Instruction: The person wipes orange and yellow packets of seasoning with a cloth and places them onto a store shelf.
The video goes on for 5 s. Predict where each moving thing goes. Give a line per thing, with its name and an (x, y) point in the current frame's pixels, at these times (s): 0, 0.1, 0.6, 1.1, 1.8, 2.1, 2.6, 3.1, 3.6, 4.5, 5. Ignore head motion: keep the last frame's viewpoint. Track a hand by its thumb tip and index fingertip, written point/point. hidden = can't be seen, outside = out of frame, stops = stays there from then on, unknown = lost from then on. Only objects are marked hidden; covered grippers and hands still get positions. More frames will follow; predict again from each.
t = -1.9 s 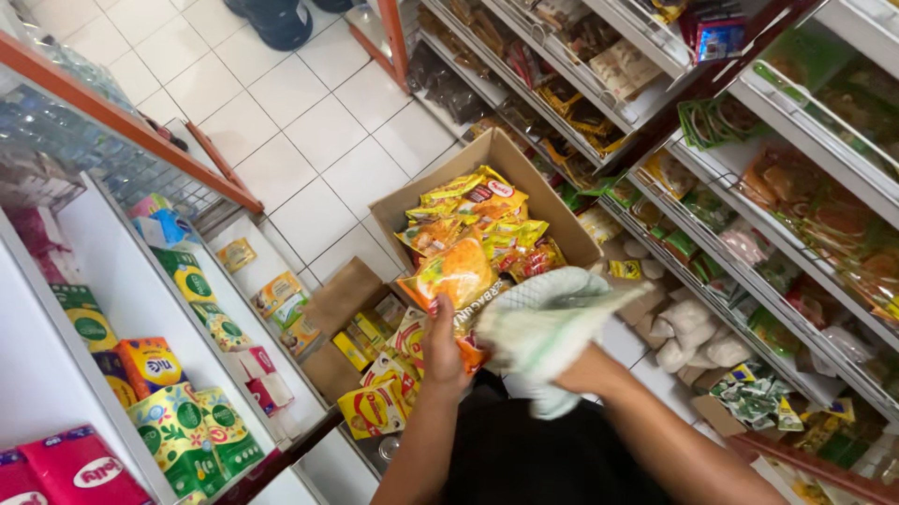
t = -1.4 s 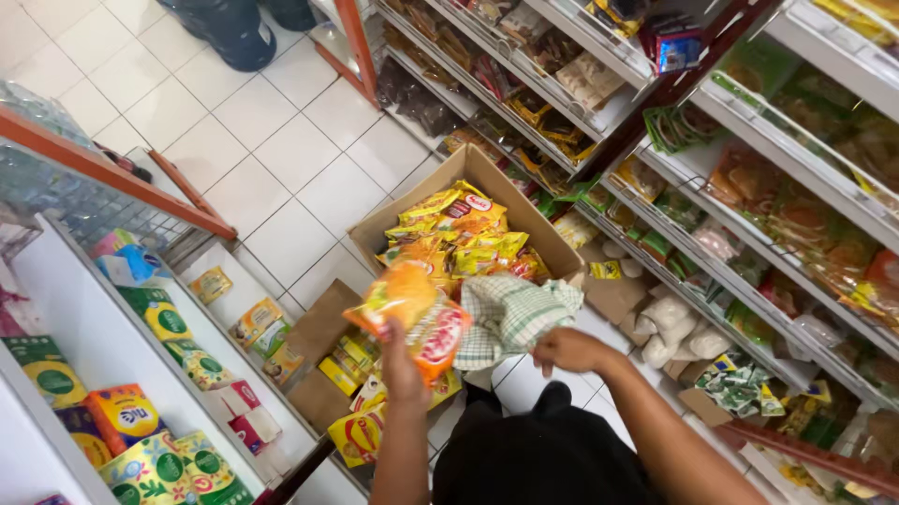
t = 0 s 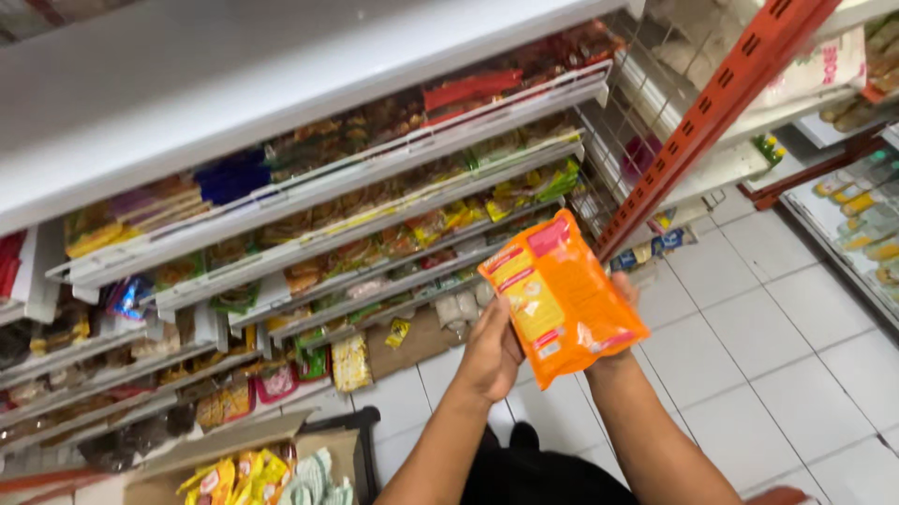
orange Sajiku seasoning packet: (562, 297) (557, 288) (462, 206) (541, 73) outside hidden hidden hidden hidden hidden hidden
left hand: (506, 303)/(525, 287) (510, 287)/(524, 265) (401, 184)/(478, 152) (501, 43)/(513, 33) outside outside outside outside outside (512, 254)/(518, 253) (411, 443)/(404, 446)
right hand: (625, 277)/(570, 251) (621, 270)/(565, 243) (514, 202)/(530, 157) (585, 76)/(583, 45) outside outside outside outside outside (581, 202)/(577, 214) (394, 369)/(392, 370)

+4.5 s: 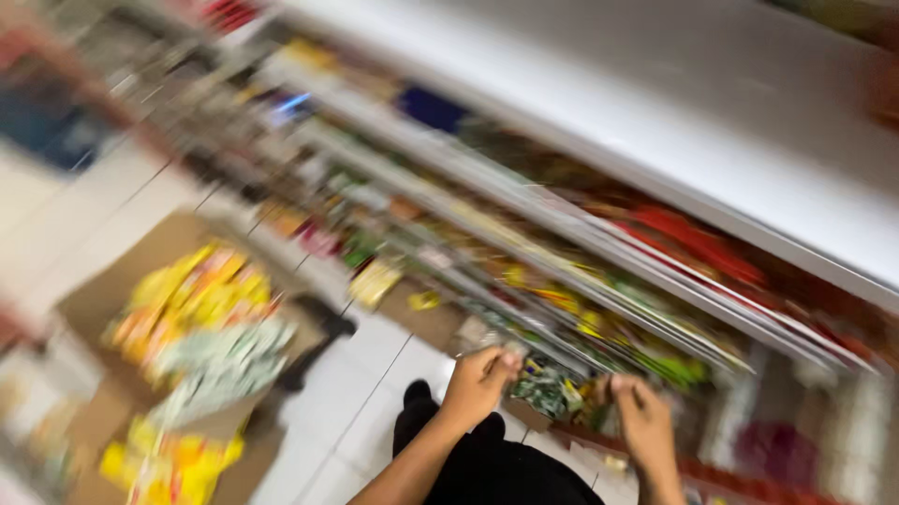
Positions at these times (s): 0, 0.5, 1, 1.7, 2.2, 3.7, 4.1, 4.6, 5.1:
white and green checked cloth: (225, 365) (225, 365) (253, 366) (297, 349) (316, 281) (292, 252) (293, 247) (295, 268) (285, 270)
yellow Sasa Kentucky flour packet: hidden (139, 335) (139, 335) (139, 335) (139, 335) (117, 320) (129, 344) (118, 297) (161, 294)
left hand: (513, 361)/(520, 364) (305, 395)/(300, 390) (201, 424)/(202, 422) (264, 365)/(266, 366) (244, 343)/(250, 358) (117, 342)/(118, 337) (125, 361)/(127, 358) (109, 321)/(115, 315) (186, 350)/(183, 345)
right hand: (616, 383)/(603, 387) (343, 338)/(343, 336) (246, 390)/(248, 368) (363, 327)/(362, 317) (330, 234)/(326, 231) (316, 236)/(318, 236) (309, 225)/(306, 229) (317, 239)/(309, 249) (300, 244)/(303, 253)

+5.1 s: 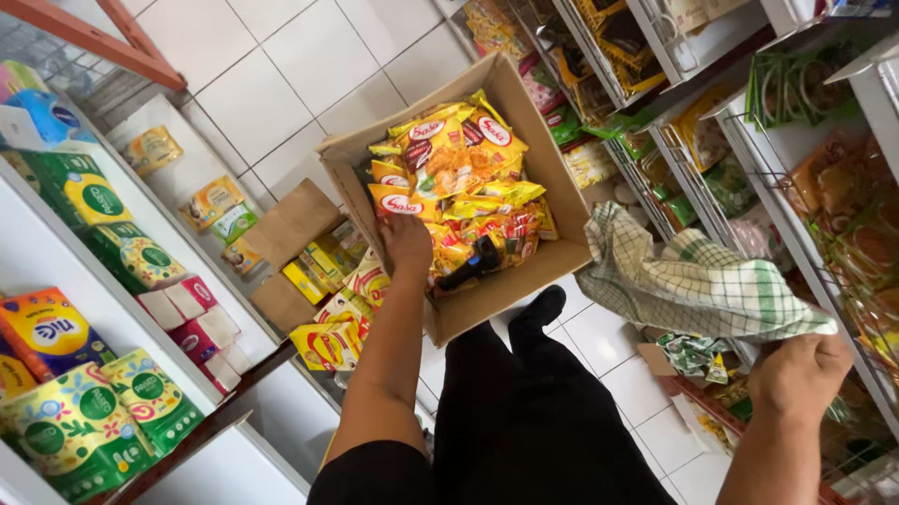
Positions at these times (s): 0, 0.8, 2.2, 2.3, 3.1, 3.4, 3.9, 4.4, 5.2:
white and green checked cloth: (688, 281) (692, 291) (650, 369) (687, 374) outside outside outside (694, 447) (647, 338)
yellow Sasa packet with red label: (431, 256) (448, 259) (635, 293) (639, 314) outside (774, 487) outside (654, 484) (562, 358)
left hand: (419, 229)/(411, 217) (431, 269)/(428, 268) (630, 350)/(657, 335) (636, 371)/(665, 352) outside outside outside (700, 481)/(743, 487) (543, 323)/(593, 336)
right hand: (812, 320)/(779, 312) (800, 318)/(773, 312) (621, 406)/(656, 359) (654, 405)/(693, 357) outside outside outside (733, 475)/(710, 459) (651, 345)/(647, 329)

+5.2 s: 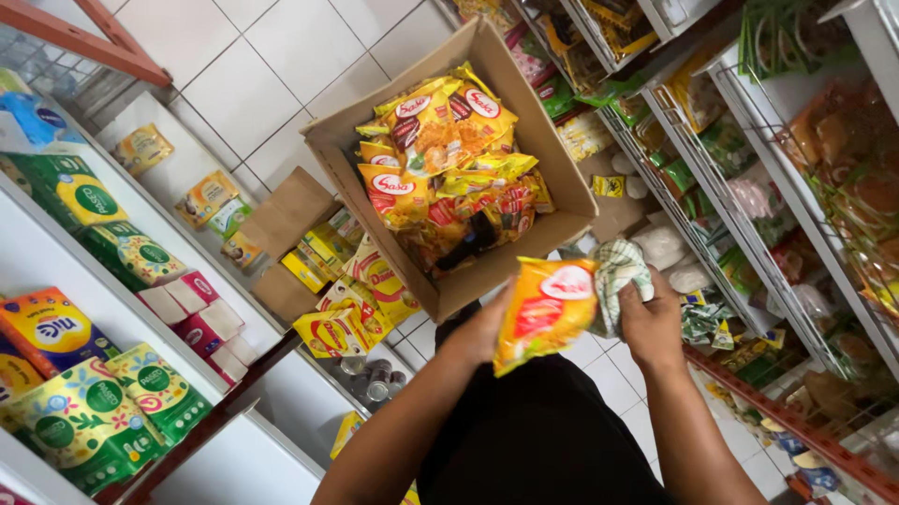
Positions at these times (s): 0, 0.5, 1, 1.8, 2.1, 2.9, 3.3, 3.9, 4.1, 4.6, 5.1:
white and green checked cloth: (618, 278) (575, 275) (574, 297) (656, 287) (760, 425) outside outside outside outside outside outside
yellow Sasa Kentucky flour packet: (426, 128) (426, 128) (419, 125) (647, 289) (814, 423) outside outside outside outside outside outside
yellow Sasa packet with red label: (545, 311) (435, 242) (435, 242) (435, 242) (435, 242) hidden hidden hidden hidden hidden hidden
left hand: (514, 272)/(565, 281) (387, 166)/(397, 166) (429, 157)/(415, 165) (598, 339)/(631, 296) (759, 368)/(784, 308) (858, 487)/(869, 493) outside outside outside outside outside
right hand: (622, 283)/(618, 269) (599, 273)/(594, 262) (608, 300)/(606, 294) (638, 334)/(670, 285) (699, 466)/(779, 409) outside outside outside outside outside outside

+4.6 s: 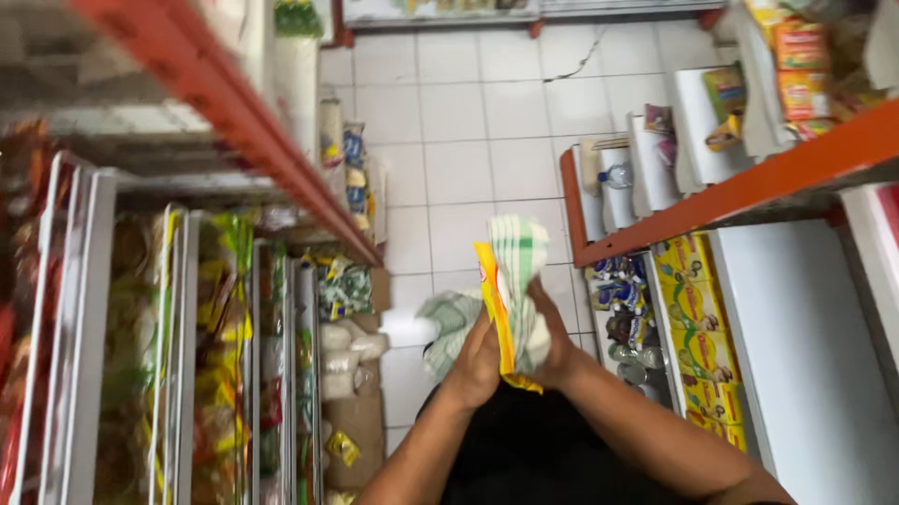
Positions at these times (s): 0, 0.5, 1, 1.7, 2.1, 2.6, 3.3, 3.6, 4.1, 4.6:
white and green checked cloth: (508, 295) (454, 304) (463, 331) (499, 275) (501, 255) (505, 265) (486, 355) (504, 362) (434, 298) (469, 311)
yellow Sasa Kentucky flour packet: (499, 316) (422, 307) (447, 352) (489, 357) (464, 325) (444, 394) (490, 325) (424, 322) (510, 333) (464, 328)
left hand: (493, 326)/(520, 278) (402, 309)/(417, 255) (391, 395)/(370, 300) (432, 418)/(429, 309) (447, 367)/(437, 317) (424, 416)/(401, 370) (463, 355)/(431, 331) (458, 354)/(435, 327) (450, 338)/(437, 292) (470, 381)/(381, 298)
right hand: (501, 353)/(529, 292) (450, 365)/(430, 322) (466, 365)/(418, 308) (479, 265)/(452, 273) (493, 247)/(471, 250) (509, 235)/(480, 225) (518, 384)/(446, 353) (536, 404)/(459, 367) (444, 323)/(384, 274) (469, 346)/(421, 318)

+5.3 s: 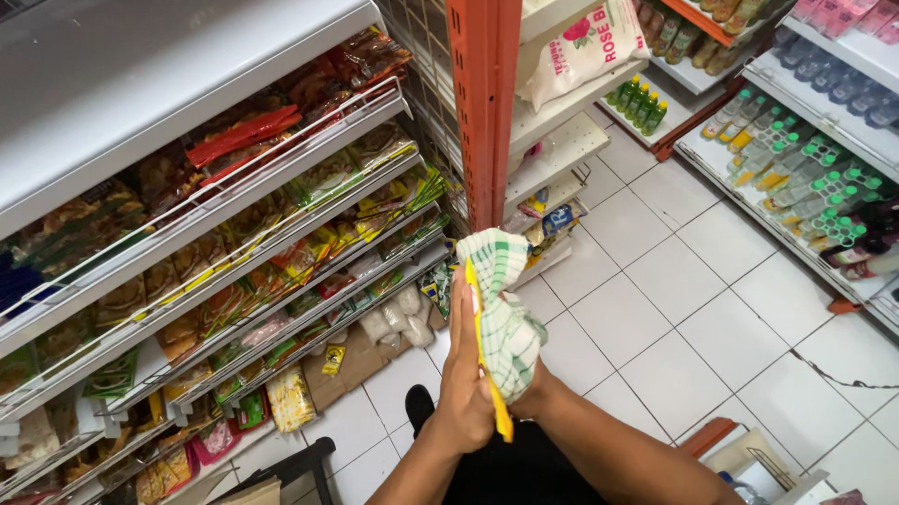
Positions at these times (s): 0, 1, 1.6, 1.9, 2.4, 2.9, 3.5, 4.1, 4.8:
white and green checked cloth: (503, 311) (398, 384) (288, 420) outside outside (372, 441) (475, 335) (449, 455) outside
yellow Sasa Kentucky flour packet: (486, 351) (433, 471) (318, 499) outside outside (399, 469) (457, 375) outside outside
left hand: (489, 378)/(468, 283) (374, 409)/(381, 365) outside/(249, 477) outside/(241, 459) outside/(328, 478) outside/(307, 492) (456, 388)/(448, 348) outside outside
right hand: (480, 363)/(475, 290) (371, 434)/(339, 368) (302, 481)/(298, 423) outside outside/(214, 498) (429, 409)/(399, 409) (476, 356)/(455, 338) (445, 489)/(405, 456) outside

